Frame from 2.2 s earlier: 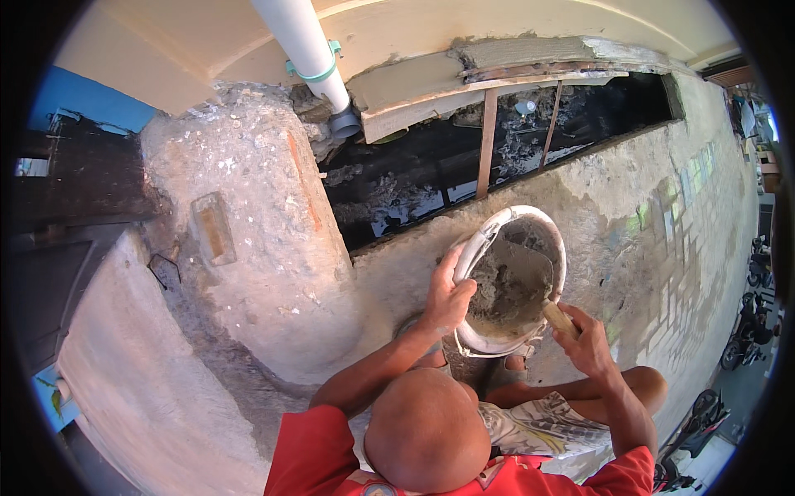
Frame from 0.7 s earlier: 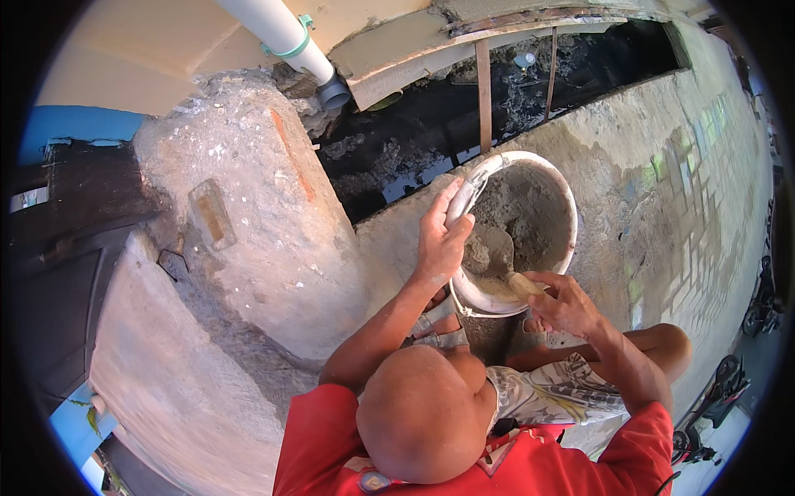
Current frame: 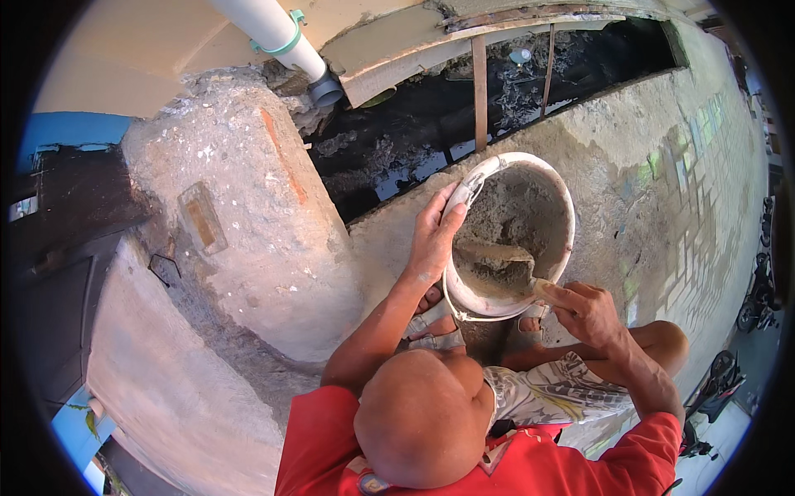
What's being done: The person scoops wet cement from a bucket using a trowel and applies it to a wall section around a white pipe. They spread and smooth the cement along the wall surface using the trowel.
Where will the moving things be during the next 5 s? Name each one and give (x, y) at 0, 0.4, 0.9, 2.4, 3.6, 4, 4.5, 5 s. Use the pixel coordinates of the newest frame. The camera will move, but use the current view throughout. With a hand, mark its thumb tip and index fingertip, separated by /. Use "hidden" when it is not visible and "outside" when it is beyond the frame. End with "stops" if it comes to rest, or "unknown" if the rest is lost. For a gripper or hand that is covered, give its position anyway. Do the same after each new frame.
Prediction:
pointed trowel with wooden handle: (515, 259) (551, 250) (515, 268) (530, 253) (526, 264) (522, 266) (534, 251) (551, 251)
small rectangular plastering float: (201, 218) (201, 218) (201, 218) (196, 224) (316, 73) (324, 79) (321, 74) (322, 73)
left hand: (462, 205)/(461, 183) (473, 215)/(468, 186) (471, 215)/(467, 185) (204, 232)/(182, 228) (307, 89)/(301, 73) (311, 93)/(304, 77) (310, 89)/(306, 76) (317, 90)/(305, 76)
right hand: (563, 311)/(552, 284) (589, 297)/(582, 271) (551, 306)/(542, 282) (585, 301)/(568, 279) (578, 321)/(559, 295) (575, 321)/(556, 293) (598, 312)/(571, 287) (600, 310)/(584, 289)

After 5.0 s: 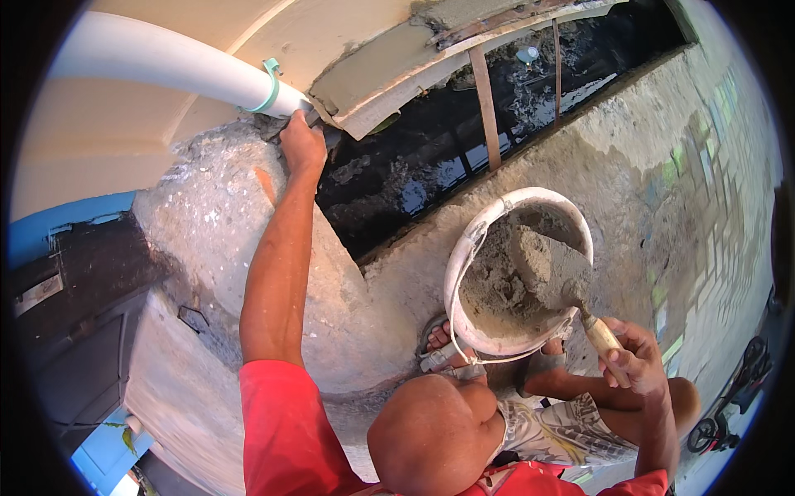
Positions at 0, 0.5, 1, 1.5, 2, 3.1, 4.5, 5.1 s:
pointed trowel with wooden handle: (568, 288) (559, 298) (557, 290) (569, 281) (524, 304) (468, 185) (405, 106) (377, 81)
small rectangular plastering float: (319, 112) (316, 111) (297, 137) (310, 144) (321, 143) (316, 117) (322, 113) (322, 112)
left hand: (318, 128)/(304, 114) (313, 123)/(304, 110) (293, 158)/(287, 143) (304, 162)/(301, 148) (309, 159)/(310, 147) (307, 132)/(302, 120) (317, 128)/(308, 121) (315, 129)/(309, 122)
right hand: (614, 352)/(602, 325) (598, 355)/(588, 328) (599, 353)/(592, 322) (600, 356)/(600, 323) (561, 341)/(554, 316) (560, 247)/(533, 215) (451, 146)/(451, 118) (440, 83)/(422, 61)

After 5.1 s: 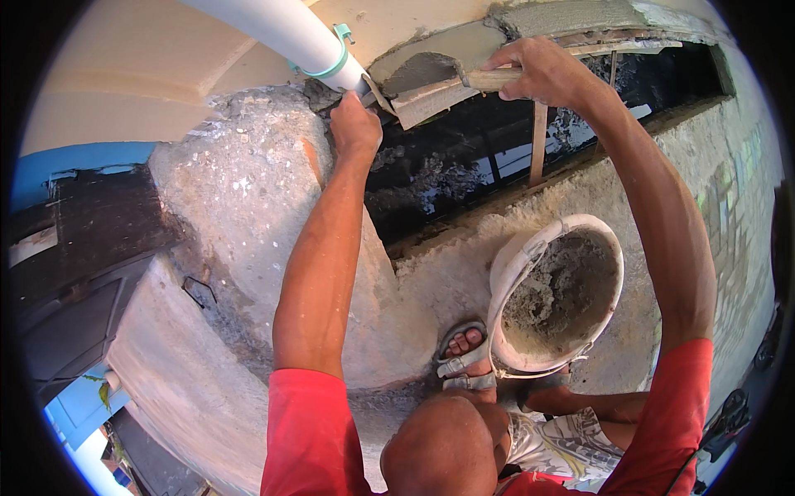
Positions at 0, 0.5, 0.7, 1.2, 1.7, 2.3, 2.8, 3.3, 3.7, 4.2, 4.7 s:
pointed trowel with wooden handle: (447, 74) (449, 79) (428, 85) (449, 120) (422, 99) (467, 82) (415, 90) (474, 75) (512, 105) (489, 84) (462, 74)
right hand: (512, 92)/(496, 65) (486, 97)/(478, 92) (462, 98)/(455, 97) (489, 141)/(483, 138) (457, 119)/(455, 113) (491, 100)/(494, 101) (441, 101)/(450, 109) (503, 94)/(501, 90) (535, 142)/(530, 141) (492, 123)/(503, 121) (461, 106)/(468, 113)

